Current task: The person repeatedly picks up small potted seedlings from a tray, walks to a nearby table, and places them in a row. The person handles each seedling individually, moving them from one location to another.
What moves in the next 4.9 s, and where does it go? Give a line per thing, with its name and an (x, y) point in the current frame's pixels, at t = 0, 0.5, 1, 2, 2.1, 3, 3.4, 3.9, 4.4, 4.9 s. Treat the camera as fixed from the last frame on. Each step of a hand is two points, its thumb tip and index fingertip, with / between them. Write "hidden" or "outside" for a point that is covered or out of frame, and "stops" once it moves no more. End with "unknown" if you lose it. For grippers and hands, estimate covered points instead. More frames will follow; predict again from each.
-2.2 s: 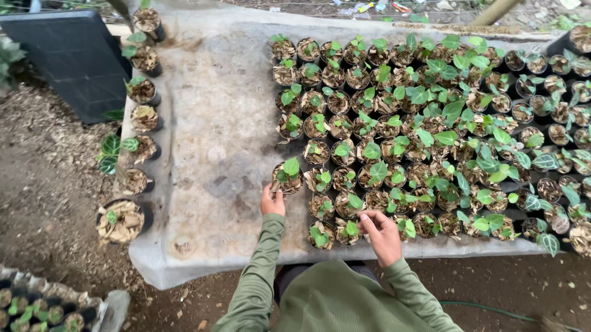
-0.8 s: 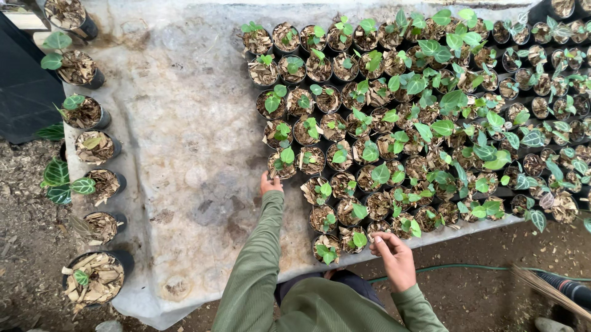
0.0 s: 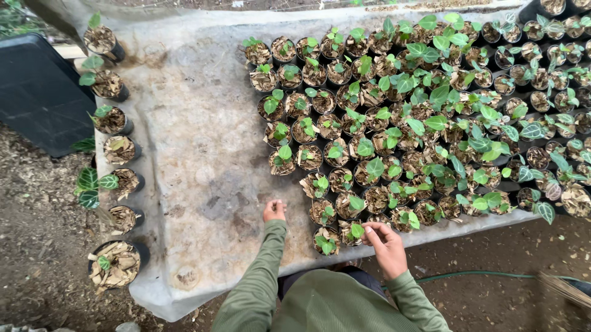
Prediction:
left hand: (279, 195)/(280, 196) (318, 214)/(319, 215) (420, 258)/(419, 258) (559, 323)/(555, 322) (568, 320)/(564, 319) outside outside outside outside outside
right hand: (368, 230)/(363, 226) (396, 249)/(389, 243) (480, 297)/(472, 289) outside outside outside outside outside outside outside

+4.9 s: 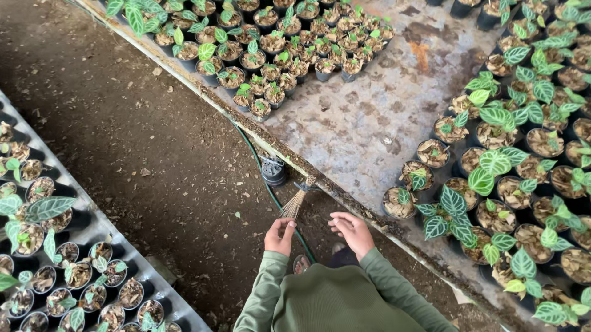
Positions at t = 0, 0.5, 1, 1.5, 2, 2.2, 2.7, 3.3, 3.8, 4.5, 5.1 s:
small black pot of wood chips with tiny sprout: (325, 68) (325, 68) (325, 68) (325, 68) (325, 68) (330, 58) (334, 70) (306, 102) (249, 143) (174, 208) (158, 244)
left hand: (292, 223)/(292, 221) (285, 214)/(285, 212) (303, 168)/(302, 167) (316, 140)/(315, 141) (316, 142)/(316, 143) (314, 143)/(313, 144) (313, 136)/(313, 138) (298, 143)/(296, 143) (250, 180)/(243, 179) (192, 235)/(184, 234) (190, 262)/(180, 269)
right hand: (338, 221)/(332, 216) (329, 189)/(325, 186) (342, 130)/(340, 129) (343, 103)/(342, 103) (334, 82)/(340, 83) (333, 79)/(336, 79) (339, 91)/(342, 90) (318, 124)/(321, 121) (269, 156)/(270, 152) (198, 201)/(188, 204) (173, 232)/(164, 241)

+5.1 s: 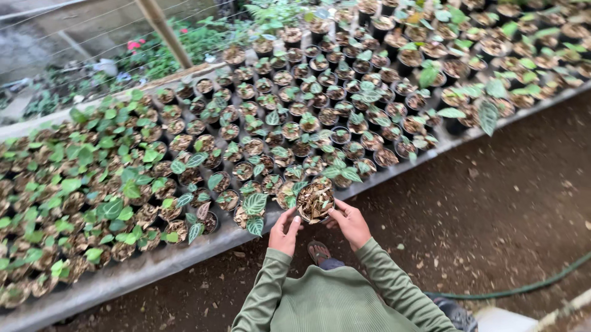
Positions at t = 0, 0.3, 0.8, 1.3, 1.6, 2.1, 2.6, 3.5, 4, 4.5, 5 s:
small black pot of wood chips with tiny sprout: (315, 201) (298, 196) (240, 214) (154, 276) (115, 324) outside outside outside outside outside outside
left hand: (297, 218)/(296, 207) (285, 214)/(281, 206) (230, 236)/(225, 231) (134, 311)/(133, 303) outside outside outside outside outside outside outside
right hand: (330, 210)/(326, 198) (314, 199)/(308, 189) (251, 209)/(244, 200) (154, 273)/(146, 268) (104, 321)/(96, 320) outside outside outside outside outside outside

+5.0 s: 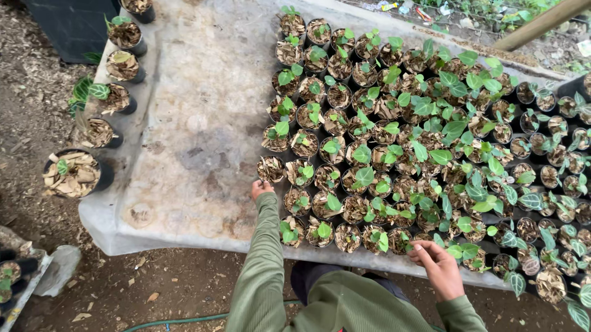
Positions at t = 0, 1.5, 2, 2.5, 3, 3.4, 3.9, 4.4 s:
left hand: (265, 175)/(261, 176) (318, 200)/(317, 201) (413, 239)/(411, 238) (513, 310)/(510, 309) outside outside outside outside
right hand: (418, 249)/(412, 245) (414, 252)/(406, 246) (474, 289)/(464, 281) outside outside outside outside outside

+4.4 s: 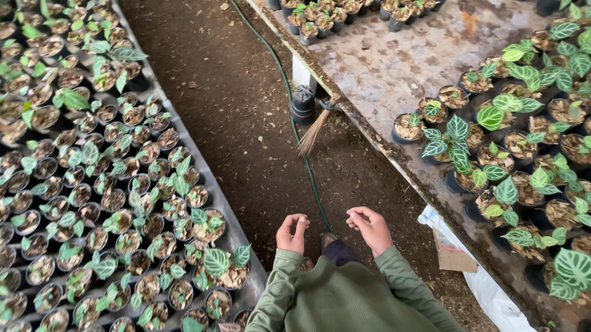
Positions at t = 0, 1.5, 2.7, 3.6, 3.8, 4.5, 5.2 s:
small black pot with single-leaf seedling: (400, 18) (400, 18) (400, 18) (400, 18) (400, 18) (409, 19) (360, 32)
left hand: (302, 219)/(305, 218) (336, 104)/(336, 106) (357, 80)/(357, 77) (374, 66)/(373, 68) (372, 68)/(370, 71) (370, 65)/(368, 67) (334, 73)/(333, 73)
right hand: (354, 215)/(348, 213) (372, 101)/(369, 101) (395, 88)/(395, 87) (405, 61)/(406, 63) (406, 54)/(409, 58) (406, 57)/(404, 57) (366, 75)/(363, 76)

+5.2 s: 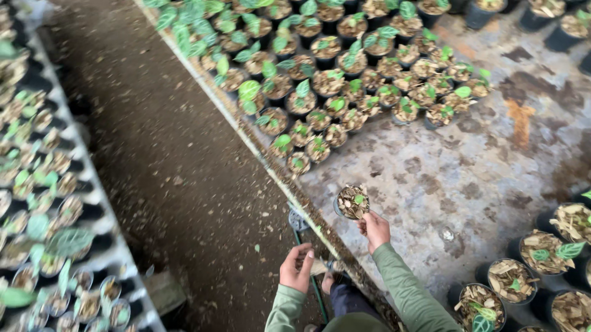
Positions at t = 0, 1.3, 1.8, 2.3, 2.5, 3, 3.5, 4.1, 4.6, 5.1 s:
small black pot with single-leaf seedling: (352, 202) (229, 329) outside outside outside outside outside outside outside outside
left hand: (311, 254)/(309, 246) outside outside outside outside outside outside outside outside outside
right hand: (365, 215)/(360, 213) (252, 304)/(244, 297) outside outside outside outside outside outside outside outside

